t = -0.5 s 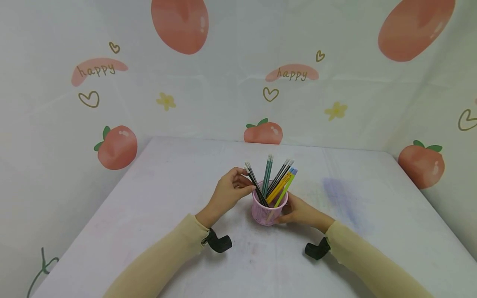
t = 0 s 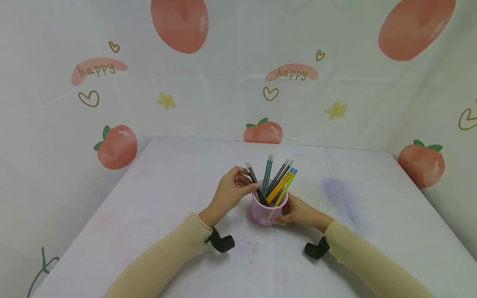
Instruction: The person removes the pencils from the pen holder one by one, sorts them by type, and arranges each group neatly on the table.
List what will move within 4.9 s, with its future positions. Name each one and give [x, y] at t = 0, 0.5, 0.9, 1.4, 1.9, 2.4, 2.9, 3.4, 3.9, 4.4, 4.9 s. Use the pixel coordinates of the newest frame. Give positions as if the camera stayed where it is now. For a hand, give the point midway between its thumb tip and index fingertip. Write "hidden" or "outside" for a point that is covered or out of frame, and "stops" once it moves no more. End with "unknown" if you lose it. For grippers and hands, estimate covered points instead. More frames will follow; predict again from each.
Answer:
black striped pencil: [256, 185] [257, 185] [259, 185] [257, 185] [251, 176] [227, 149] [230, 182] [231, 198] [232, 202] stops
left hand: [252, 181] [253, 179] [255, 181] [254, 181] [244, 165] [219, 133] [226, 161] [231, 182] stops

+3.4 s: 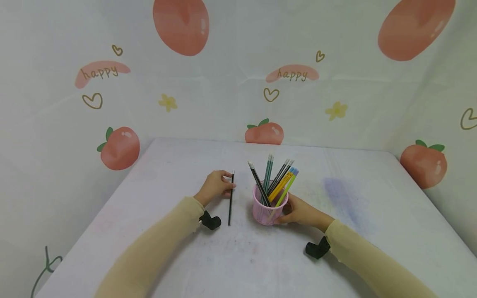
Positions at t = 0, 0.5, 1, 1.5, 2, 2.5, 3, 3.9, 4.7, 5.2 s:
black striped pencil: [260, 185] [260, 185] [260, 185] [260, 185] [260, 185] [260, 185] [260, 185] [263, 184] [255, 176] [228, 147]
left hand: [232, 183] [233, 186] [233, 186] [233, 186] [233, 170] [240, 164] [251, 174] [259, 177] [246, 161] [218, 127]

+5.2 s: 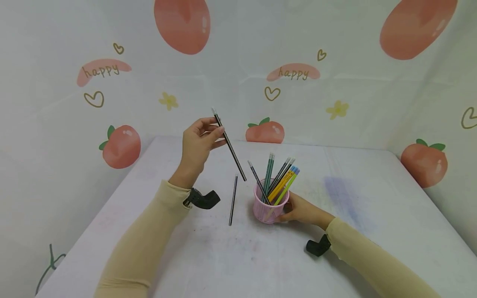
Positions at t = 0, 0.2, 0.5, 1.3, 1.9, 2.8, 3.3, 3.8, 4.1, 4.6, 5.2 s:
black striped pencil: [230, 146] [224, 151] [223, 167] [225, 196] [227, 199] [229, 200] [231, 192] stops
left hand: [219, 126] [217, 129] [220, 145] [227, 177] [230, 182] [230, 182] [228, 177] [231, 147] [247, 145] [277, 169] [284, 176]

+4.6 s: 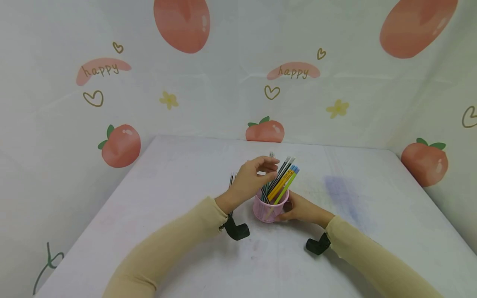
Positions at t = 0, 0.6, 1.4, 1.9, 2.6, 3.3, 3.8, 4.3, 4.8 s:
black striped pencil: [280, 175] [282, 173] [288, 185] [288, 185] [287, 185] [267, 145] [231, 131] [220, 158] [222, 189]
left hand: [276, 169] [284, 175] [286, 187] [285, 193] [287, 189] [266, 136] [227, 118] [215, 139] [221, 170]

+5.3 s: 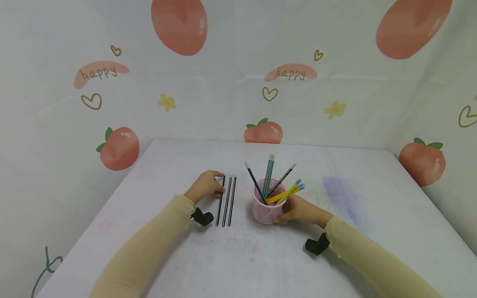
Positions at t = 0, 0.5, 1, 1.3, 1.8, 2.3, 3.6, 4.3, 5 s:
black striped pencil: [256, 184] [256, 184] [256, 184] [256, 184] [256, 184] [256, 184] [256, 184] [254, 179] [231, 148]
left hand: [221, 184] [222, 186] [222, 186] [222, 186] [222, 185] [223, 169] [254, 182] [249, 171] [222, 134]

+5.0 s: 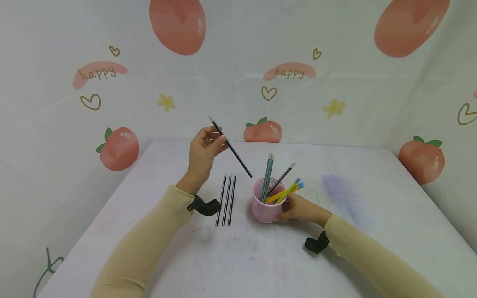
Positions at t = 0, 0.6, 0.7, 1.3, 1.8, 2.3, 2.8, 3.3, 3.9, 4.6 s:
black striped pencil: [230, 147] [216, 159] [215, 163] [214, 191] [214, 198] stops
left hand: [221, 134] [210, 139] [212, 144] [214, 171] [215, 181] [216, 182] [217, 182] [217, 182] [216, 182] [218, 166]

